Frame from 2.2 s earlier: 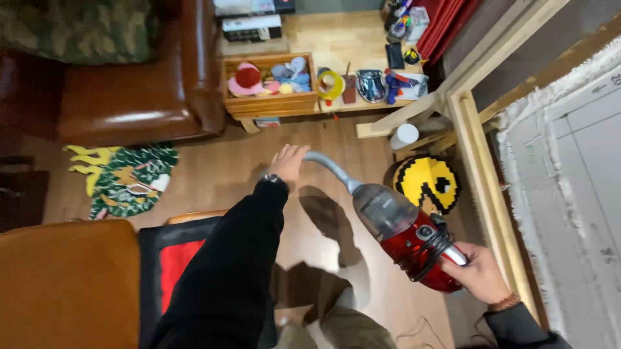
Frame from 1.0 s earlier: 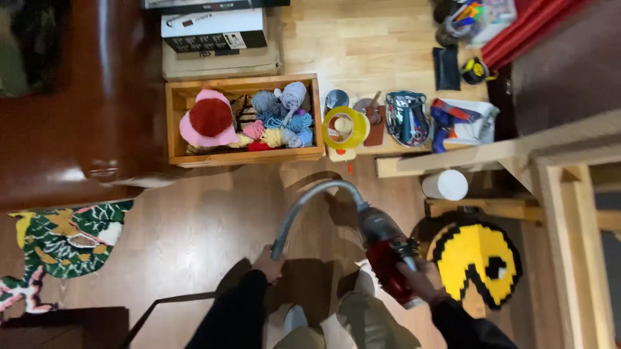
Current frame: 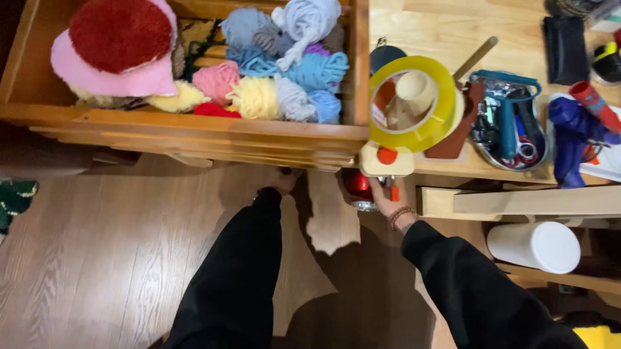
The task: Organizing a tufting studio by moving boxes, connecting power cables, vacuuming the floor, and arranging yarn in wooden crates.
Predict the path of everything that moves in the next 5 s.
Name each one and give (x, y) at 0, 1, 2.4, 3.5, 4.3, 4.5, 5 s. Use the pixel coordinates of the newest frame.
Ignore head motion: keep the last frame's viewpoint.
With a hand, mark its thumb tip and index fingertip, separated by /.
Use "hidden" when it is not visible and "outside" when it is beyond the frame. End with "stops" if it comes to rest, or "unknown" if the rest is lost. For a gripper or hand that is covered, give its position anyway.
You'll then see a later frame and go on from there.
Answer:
wooden crate of yarn with pink and red tufted piece: (189, 60) (189, 60) (181, 69) (173, 326) outside outside (199, 290)
light blue biscuit tin: hidden (233, 165) (253, 269) (432, 51) (239, 66) (234, 67) (192, 121)
left hand: (299, 166)/(297, 165) (262, 194)/(248, 165) (57, 145)/(127, 145) outside/(163, 344) outside outside (181, 318)/(185, 309)
right hand: (365, 171)/(379, 159) (372, 168)/(390, 161) (303, 243)/(305, 238) outside (282, 8)/(285, 35) (270, 8)/(277, 38) (186, 54)/(202, 84)

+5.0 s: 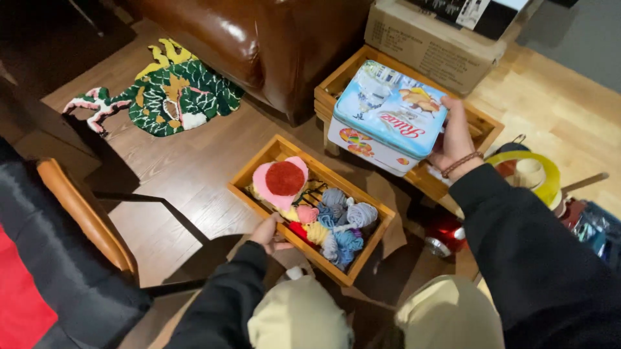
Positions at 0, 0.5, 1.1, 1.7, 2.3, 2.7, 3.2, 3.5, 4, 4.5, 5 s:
light blue biscuit tin: (388, 116) (390, 98) (478, 53) (485, 89) (434, 103) (426, 107) (425, 99) (430, 109) (431, 110) (430, 108) (425, 98)
clear plastic bag of small parts: (473, 140) (473, 140) (473, 140) (419, 67) outside outside (375, 8) (369, 19) (363, 22) (364, 9) (401, 23)
left hand: (285, 220)/(279, 222) (295, 219)/(280, 220) (293, 163)/(283, 150) (413, 108)/(404, 111) (350, 61)/(346, 63) (350, 61)/(347, 62) (352, 64)/(352, 62) (344, 66)/(341, 66) (342, 64)/(340, 62) (349, 48)/(350, 45) (374, 35)/(372, 36)
right hand: (435, 87)/(417, 102) (448, 82)/(432, 99) (551, 55)/(517, 64) (561, 83)/(550, 93) (469, 87)/(470, 109) (458, 99)/(460, 112) (394, 139)/(424, 100) (401, 148)/(433, 107) (404, 150)/(432, 106) (404, 139)/(435, 107) (432, 56)/(428, 62)

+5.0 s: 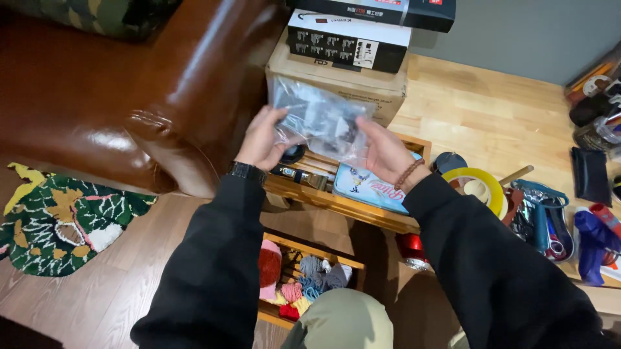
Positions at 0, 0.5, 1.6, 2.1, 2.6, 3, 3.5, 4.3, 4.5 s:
clear plastic bag of small parts: (320, 120) (340, 141) (337, 137) (315, 145) (310, 151) (304, 142) (313, 148) stops
round black gadget: (293, 152) (290, 145) (281, 140) (281, 145) (290, 150) (298, 155) (295, 157) (290, 155) (290, 155)
left hand: (286, 109)/(283, 108) (293, 148)/(289, 131) (290, 150)/(276, 127) (292, 157)/(278, 130) (296, 161)/(288, 138) (302, 168)/(298, 142) (304, 160)/(295, 137) (231, 255)/(216, 270) (218, 242)/(207, 267)
right hand: (352, 115)/(348, 117) (363, 136)/(368, 135) (359, 134)/(366, 139) (317, 141)/(327, 141) (324, 172)/(326, 172) (320, 169)/(318, 158) (340, 184)/(349, 158) (346, 290)/(354, 291) (350, 286)/(366, 270)

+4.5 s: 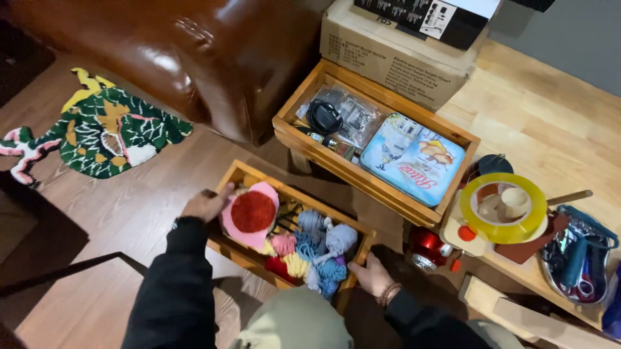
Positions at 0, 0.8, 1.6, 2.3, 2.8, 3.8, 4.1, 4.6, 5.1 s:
wooden crate of yarn with pink and red tufted piece: (289, 238) (383, 210) (389, 131) (384, 119) (388, 122) (370, 115) (382, 120) (390, 119) (390, 120)
left hand: (234, 180)/(220, 202) (282, 130)/(259, 137) (302, 120)/(266, 106) (312, 111)/(265, 117) (308, 117)/(271, 113) (278, 107)/(261, 122) (277, 110)/(257, 121) (284, 108)/(260, 120) (297, 102)/(268, 114)
right hand: (349, 261)/(369, 251) (506, 220)/(516, 248) (489, 152)/(489, 172) (480, 152)/(484, 160) (484, 152)/(485, 159) (575, 216)/(579, 221) (438, 243)/(458, 221) (429, 228)/(455, 214) (432, 214)/(456, 203)

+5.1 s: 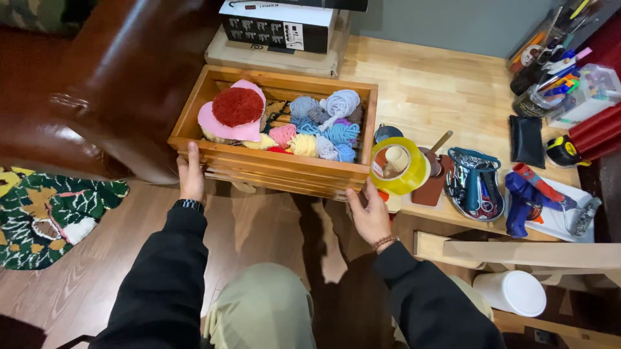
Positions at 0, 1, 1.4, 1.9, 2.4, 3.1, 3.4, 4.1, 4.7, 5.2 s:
left hand: (197, 132)/(184, 150) (191, 143)/(187, 162) (212, 158)/(186, 161) (296, 197)/(295, 200) (365, 220)/(365, 215) (404, 224)/(392, 217) (395, 219)/(394, 221) (390, 210)/(378, 217) (407, 225)/(400, 233) (395, 248)/(389, 260)
right hand: (344, 188)/(364, 173) (347, 191)/(365, 180) (336, 200)/(357, 177) (388, 207)/(402, 195) (369, 209)/(397, 186) (370, 207)/(395, 190) (386, 212)/(399, 189) (372, 210)/(392, 196) (415, 198)/(443, 189) (408, 203)/(439, 195)

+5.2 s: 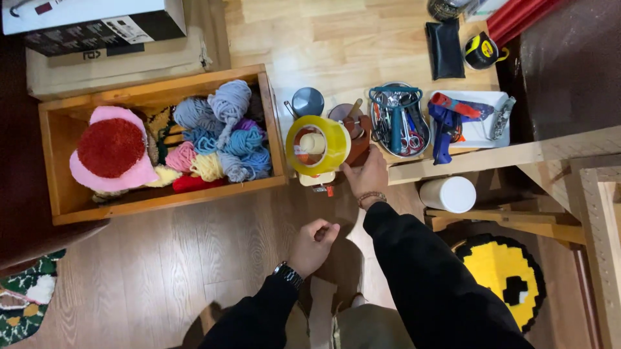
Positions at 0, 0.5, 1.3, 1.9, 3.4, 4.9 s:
left hand: (337, 225)/(336, 233) (330, 228)/(325, 221) outside/(207, 342) outside unknown
right hand: (342, 165)/(369, 146) (348, 180)/(370, 165) outside/(185, 320) outside outside outside

